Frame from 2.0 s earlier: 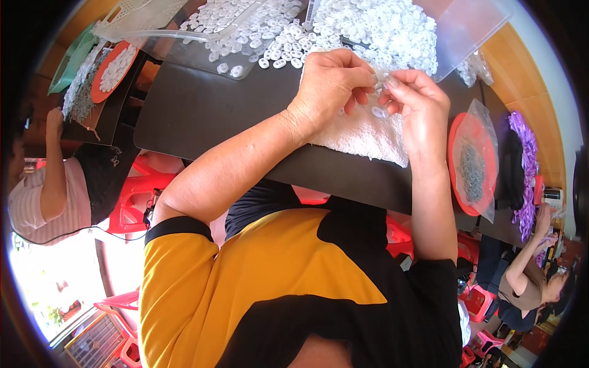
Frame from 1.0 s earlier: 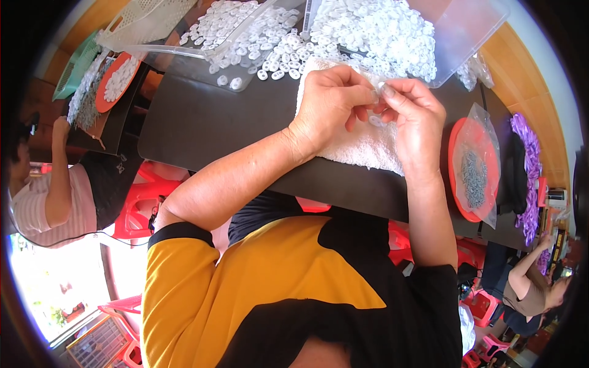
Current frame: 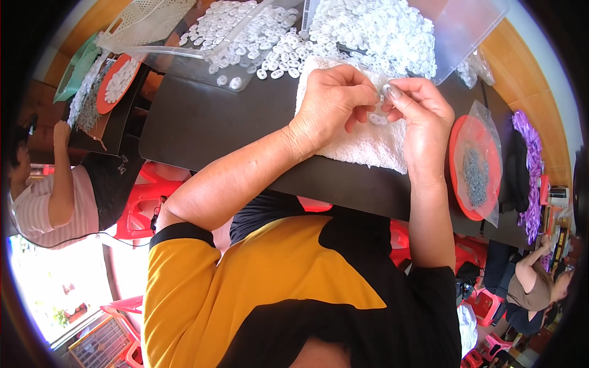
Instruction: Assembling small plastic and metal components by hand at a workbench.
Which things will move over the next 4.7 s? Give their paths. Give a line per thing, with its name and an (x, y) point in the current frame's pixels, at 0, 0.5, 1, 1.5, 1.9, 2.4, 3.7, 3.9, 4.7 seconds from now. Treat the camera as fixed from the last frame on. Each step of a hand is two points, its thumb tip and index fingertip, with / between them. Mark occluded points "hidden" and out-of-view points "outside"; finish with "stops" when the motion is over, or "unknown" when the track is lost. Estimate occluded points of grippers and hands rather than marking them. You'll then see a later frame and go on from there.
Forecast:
white oval plastic shell: (386, 90) (382, 91) (391, 90) (382, 92) (386, 95) (384, 101) (382, 106) (381, 108) (380, 101)
left hand: (375, 95)/(371, 96) (374, 95)/(371, 95) (383, 101)/(377, 100) (379, 98)/(375, 103) (389, 114)/(384, 93) (388, 120)/(386, 97) (386, 127)/(379, 103) (386, 128)/(377, 106) (383, 121)/(379, 97)
right hand: (396, 89)/(393, 85) (389, 91)/(386, 88) (401, 89)/(396, 85) (391, 93)/(389, 87) (399, 91)/(395, 85) (397, 92)/(396, 83) (390, 97)/(385, 113) (388, 101)/(386, 118) (390, 94)/(382, 110)

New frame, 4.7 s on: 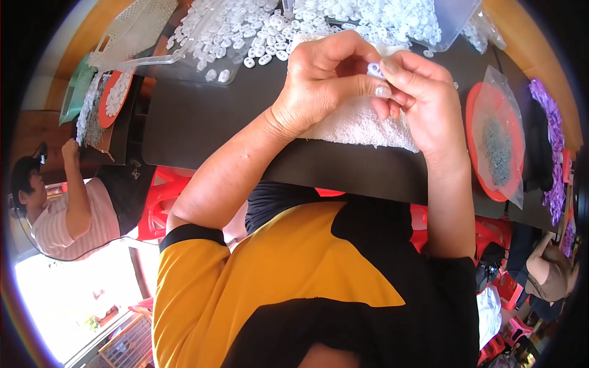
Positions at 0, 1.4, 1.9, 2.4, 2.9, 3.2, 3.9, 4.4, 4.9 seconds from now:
small white plastic insert: hidden hidden (370, 65) (383, 68) (398, 61) (397, 53) (397, 52) (395, 58) (384, 60)
left hand: (384, 92)/(375, 66) (377, 97)/(370, 85) (364, 65)/(361, 61) (379, 62)/(378, 73) (390, 51)/(392, 66) (392, 59)/(386, 68) (387, 53)/(386, 50) (392, 62)/(387, 58) (380, 61)/(380, 59)
right hand: (386, 61)/(381, 81) (410, 79)/(399, 70) (396, 78)/(388, 75) (394, 70)/(397, 67) (405, 65)/(403, 58) (415, 57)/(419, 55) (412, 53)/(410, 54) (401, 58)/(399, 55) (393, 61)/(394, 56)

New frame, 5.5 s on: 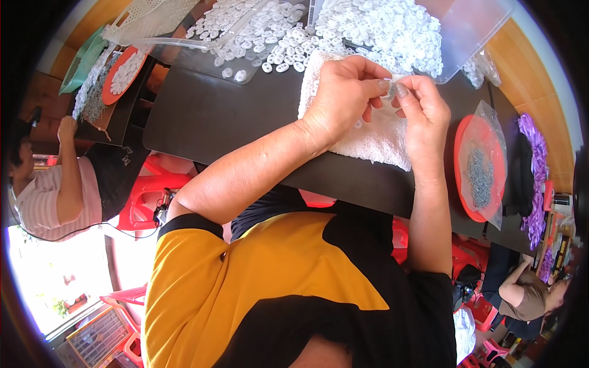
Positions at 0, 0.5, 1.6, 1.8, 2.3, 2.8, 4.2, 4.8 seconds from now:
left hand: (387, 84)/(386, 79) (386, 84)/(385, 81) (385, 90)/(384, 87) (381, 87)/(381, 86) (382, 84)/(382, 81) (383, 89)/(381, 90) (365, 59)/(364, 62) (381, 75)/(379, 76)
right hand: (398, 87)/(400, 88) (398, 88)/(400, 88) (391, 87)/(390, 97) (391, 84)/(387, 95) (395, 89)/(396, 87) (394, 91)/(394, 92) (369, 117)/(374, 113) (407, 83)/(398, 90)

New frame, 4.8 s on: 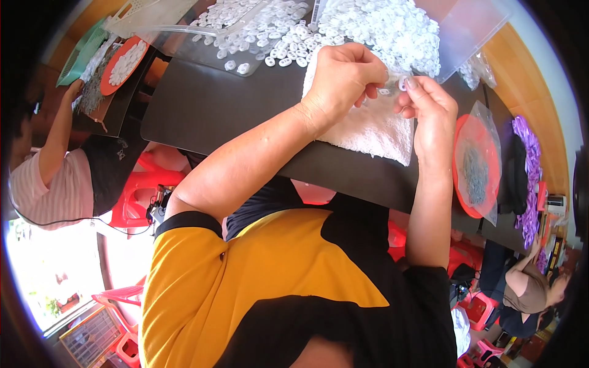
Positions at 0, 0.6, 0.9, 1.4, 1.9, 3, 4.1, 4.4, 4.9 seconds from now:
small white plastic insert: hidden (391, 82) (392, 84) (401, 96) (396, 94) hidden hidden hidden hidden
white oval plastic shell: (403, 84) (401, 85) (397, 85) (405, 95) (400, 93) (396, 97) hidden hidden hidden
left hand: (383, 72)/(380, 73) (387, 79)/(385, 80) (388, 81)/(387, 81) (406, 108)/(408, 88) (404, 106)/(400, 88) (410, 114)/(397, 92) (357, 78)/(357, 73) (351, 98)/(358, 94) (381, 82)/(382, 84)
right hand: (407, 80)/(398, 87) (409, 78)/(400, 87) (404, 80)/(396, 87) (415, 86)/(406, 99) (410, 88)/(400, 102) (408, 94)/(398, 110) (427, 73)/(417, 90) (419, 74)/(411, 90) (400, 93)/(399, 77)

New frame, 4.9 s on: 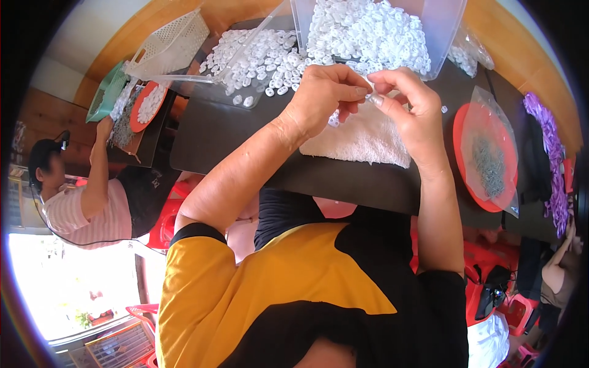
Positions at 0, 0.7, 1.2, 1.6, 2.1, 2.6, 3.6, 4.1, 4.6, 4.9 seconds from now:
small white plastic insert: (370, 96) (365, 93) (376, 90) (384, 88) (374, 92) (378, 90) (377, 88) (373, 86) (371, 91) (369, 93)
left hand: (364, 91)/(367, 93) (358, 88)/(364, 98) (354, 104)/(350, 100) (383, 92)/(380, 89) (375, 98)/(372, 92) (376, 96)/(374, 95) (368, 85)/(369, 87) (369, 89)/(369, 87) (370, 94)/(368, 93) (369, 95)/(368, 93)
right hand: (381, 97)/(375, 82) (379, 95)/(377, 90) (382, 90)/(386, 86) (388, 85)/(391, 84) (382, 88)/(386, 87) (385, 88)/(389, 87) (384, 88)/(385, 88) (381, 89)/(385, 89) (378, 91)/(382, 98) (374, 89)/(376, 100)

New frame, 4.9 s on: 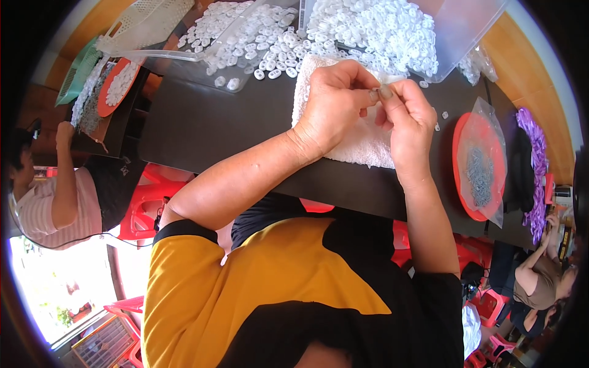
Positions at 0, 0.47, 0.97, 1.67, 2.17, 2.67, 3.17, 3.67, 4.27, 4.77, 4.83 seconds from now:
small white plastic insert: (377, 90) (377, 87) (378, 92) hidden hidden hidden hidden hidden hidden (373, 77) (373, 77)
white oval plastic shell: hidden hidden hidden hidden hidden hidden hidden (378, 125) (371, 124) (382, 80) (380, 80)
left hand: (377, 93)/(376, 90) (373, 89)/(373, 88) (377, 97)/(374, 93) (328, 34)/(328, 36) (322, 27)/(320, 30) (331, 30)/(331, 31) (336, 38)/(334, 38) (346, 47)/(345, 50) (365, 70)/(364, 69) (368, 78)/(365, 75) (369, 78)/(366, 75)
right hand: (384, 87)/(383, 99) (389, 88)/(391, 87) (384, 89)/(382, 93) (382, 94)/(386, 86) (361, 82)/(356, 74) (356, 80)/(346, 73) (355, 83)/(345, 79) (392, 124)/(383, 125) (377, 123)/(379, 121) (387, 76)/(383, 73) (388, 76)/(382, 73)

